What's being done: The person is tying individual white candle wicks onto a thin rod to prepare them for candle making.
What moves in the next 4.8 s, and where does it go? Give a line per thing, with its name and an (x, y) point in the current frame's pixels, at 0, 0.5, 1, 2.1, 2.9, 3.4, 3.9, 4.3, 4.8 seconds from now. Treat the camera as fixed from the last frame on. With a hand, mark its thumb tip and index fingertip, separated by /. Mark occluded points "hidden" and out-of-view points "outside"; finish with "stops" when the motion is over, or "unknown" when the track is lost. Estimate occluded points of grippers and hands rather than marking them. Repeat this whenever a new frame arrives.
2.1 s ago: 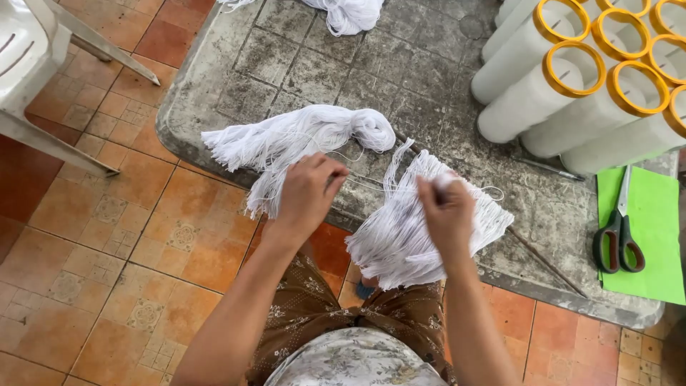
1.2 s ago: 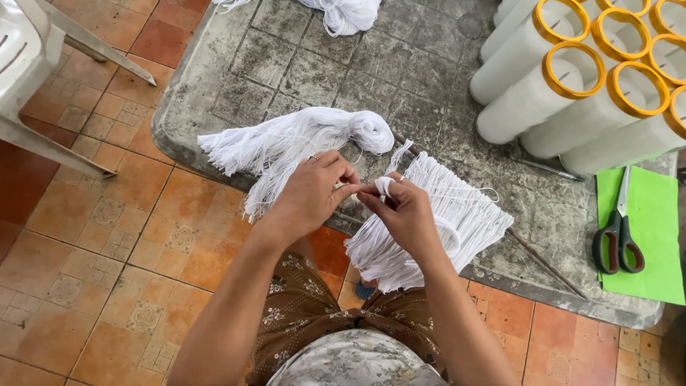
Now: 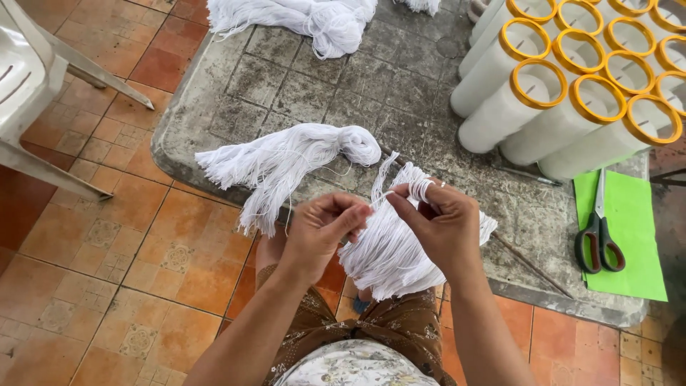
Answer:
small bunch of looped white wicks: (419, 189) (443, 211) (438, 202) (410, 207) (418, 204) (403, 207) (427, 213) (430, 219) (460, 252)
single white wick string: (377, 204) (350, 225) (410, 212) (389, 210) (391, 212) (391, 206) hidden hidden hidden
left hand: (363, 211)/(364, 214) (405, 220)/(398, 214) (418, 236)/(403, 226) (380, 201)/(381, 208) (387, 210)/(384, 217) (383, 203)/(380, 206) (420, 226)/(410, 222) (431, 240)/(415, 211) (430, 241)/(421, 260)
right hand: (391, 202)/(397, 195) (408, 225)/(414, 220) (404, 206)/(412, 206) (403, 207)/(395, 217) (393, 216)/(395, 221) (396, 216)/(393, 222) (441, 196)/(411, 190) (447, 200)/(417, 199) (491, 272)/(485, 271)

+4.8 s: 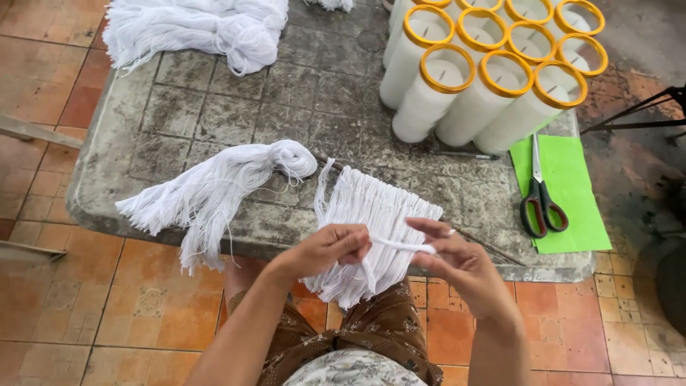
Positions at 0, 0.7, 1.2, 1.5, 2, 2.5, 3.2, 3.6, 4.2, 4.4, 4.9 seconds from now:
thin rod with hanging white wicks: (392, 195) (398, 197) (404, 199) (419, 214) (405, 210) (362, 205) (394, 200) (403, 209) (429, 194) (412, 194) (415, 192)
small bunch of looped white wicks: (391, 246) (471, 257) (531, 295) (570, 302) (552, 288) (510, 248) (475, 222) (434, 221) hidden hidden hidden
left hand: (364, 240)/(359, 261) (347, 182)/(353, 178) (360, 179)/(359, 171) (368, 189)/(366, 179) (352, 185)/(349, 178) (299, 189)/(293, 183) (334, 203)/(324, 198) (345, 209)/(336, 199) (385, 187)/(378, 176) (377, 178)/(370, 166) (365, 199)/(362, 185)
right hand: (419, 261)/(414, 261) (465, 243)/(456, 253) (538, 282)/(536, 283) (584, 305)/(580, 294) (572, 295)/(561, 274) (547, 238)/(507, 224) (476, 233)/(487, 217) (422, 247)/(423, 248) (386, 294)/(384, 280) (390, 336)/(402, 341) (338, 168)/(353, 167)

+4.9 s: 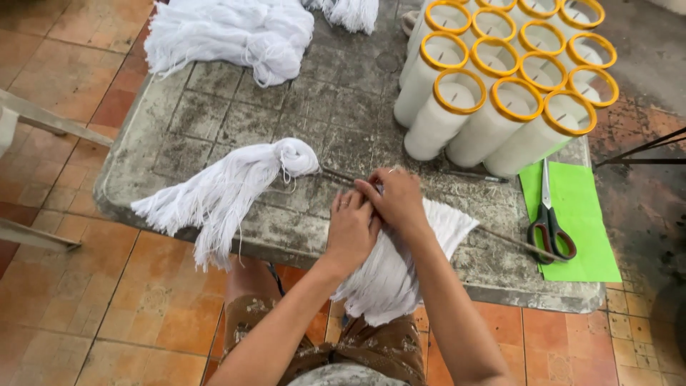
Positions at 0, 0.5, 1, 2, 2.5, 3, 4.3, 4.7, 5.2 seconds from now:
thin rod with hanging white wicks: (431, 211) (422, 206) (416, 209) stops
single white wick string: hidden hidden hidden (286, 304) (343, 215) (328, 219) (294, 224) (287, 220) (350, 203)
left hand: (380, 215)/(378, 201) (355, 294)/(366, 278) (269, 181)/(266, 151) (264, 175)/(265, 164) (297, 218)/(307, 204) (272, 219)/(269, 215) (276, 229)/(267, 229) (286, 223)/(281, 224) (300, 226)/(315, 231)
right hand: (356, 182)/(371, 182) (354, 173)/(363, 177) (293, 179)/(298, 169) (311, 352)/(335, 353) (420, 195)/(410, 197) (356, 219)/(359, 204) (307, 230)/(313, 227) (289, 230)/(289, 227) (417, 186)/(427, 186)

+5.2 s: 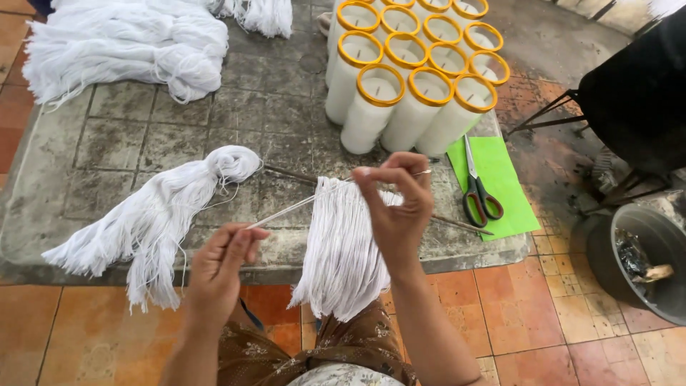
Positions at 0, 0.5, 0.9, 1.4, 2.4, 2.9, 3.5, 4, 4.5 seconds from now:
single white wick string: (295, 207) (308, 207) (309, 209) (262, 234) (282, 257) (289, 245) (287, 249) (273, 249) (267, 261)
left hand: (248, 241)/(265, 242) (221, 234)/(224, 234) (219, 238)/(217, 239) (256, 238)/(255, 238) (322, 300)/(318, 298) (279, 245)/(283, 245) (283, 250)/(284, 255) (257, 240)/(265, 247) (264, 249)/(268, 258)
right hand: (355, 178)/(364, 177) (403, 172)/(411, 179) (399, 177)/(407, 184) (272, 242)/(268, 233) (302, 241)/(305, 237) (293, 248)/(296, 247) (295, 233)/(297, 249) (286, 244)/(290, 252) (277, 243)/(266, 255)

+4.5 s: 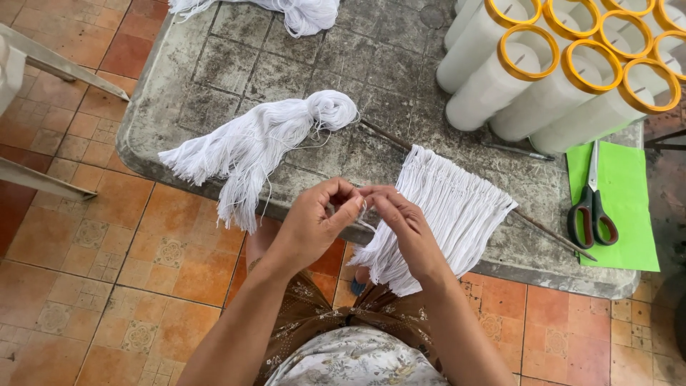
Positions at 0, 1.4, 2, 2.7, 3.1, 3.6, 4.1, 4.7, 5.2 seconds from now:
single white wick string: (362, 214) (359, 197) (367, 195) (368, 209) (365, 209) (361, 206) (375, 202) (358, 197) (353, 210)
left hand: (362, 202)/(362, 212) (348, 193)/(351, 195) (364, 206)/(366, 208) (372, 198)/(373, 202) (375, 194)/(367, 183) (370, 190)/(370, 195) (367, 223)/(380, 242) (343, 218)/(347, 217) (330, 209)/(342, 220)
right hand: (378, 199)/(360, 209) (367, 206)/(367, 207) (379, 190)/(378, 190) (367, 193)/(379, 184) (382, 193)/(386, 179) (372, 200)/(367, 201) (395, 171)/(364, 164) (352, 213)/(359, 170) (364, 220)/(363, 180)

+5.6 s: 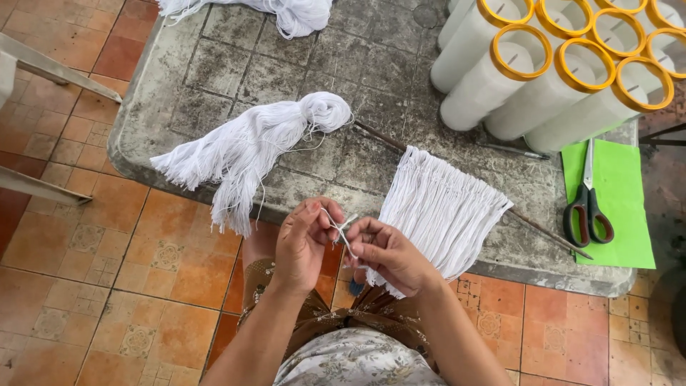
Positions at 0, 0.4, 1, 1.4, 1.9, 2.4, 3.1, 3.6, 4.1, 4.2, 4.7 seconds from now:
single white wick string: (341, 229) (354, 235) (339, 240) (357, 247) (363, 241) (391, 283) (353, 235) (350, 236) (365, 218) (384, 199) (358, 216)
left hand: (314, 204)/(322, 228) (297, 205)/(306, 230) (307, 217)/(316, 243) (306, 217)/(315, 242) (326, 232)/(324, 252) (364, 267)/(349, 295) (327, 226)/(321, 242) (319, 223)/(311, 240) (371, 232)/(382, 210) (364, 244)/(379, 240) (304, 198)/(304, 204)
right hand: (354, 247)/(349, 235) (423, 238)/(418, 257) (343, 274)/(349, 250) (409, 239)/(401, 259) (411, 238)/(404, 266) (460, 275)/(460, 299) (382, 242)/(398, 201) (352, 252)/(364, 246) (386, 180)/(350, 195) (407, 164)/(372, 160) (349, 148)/(352, 147)

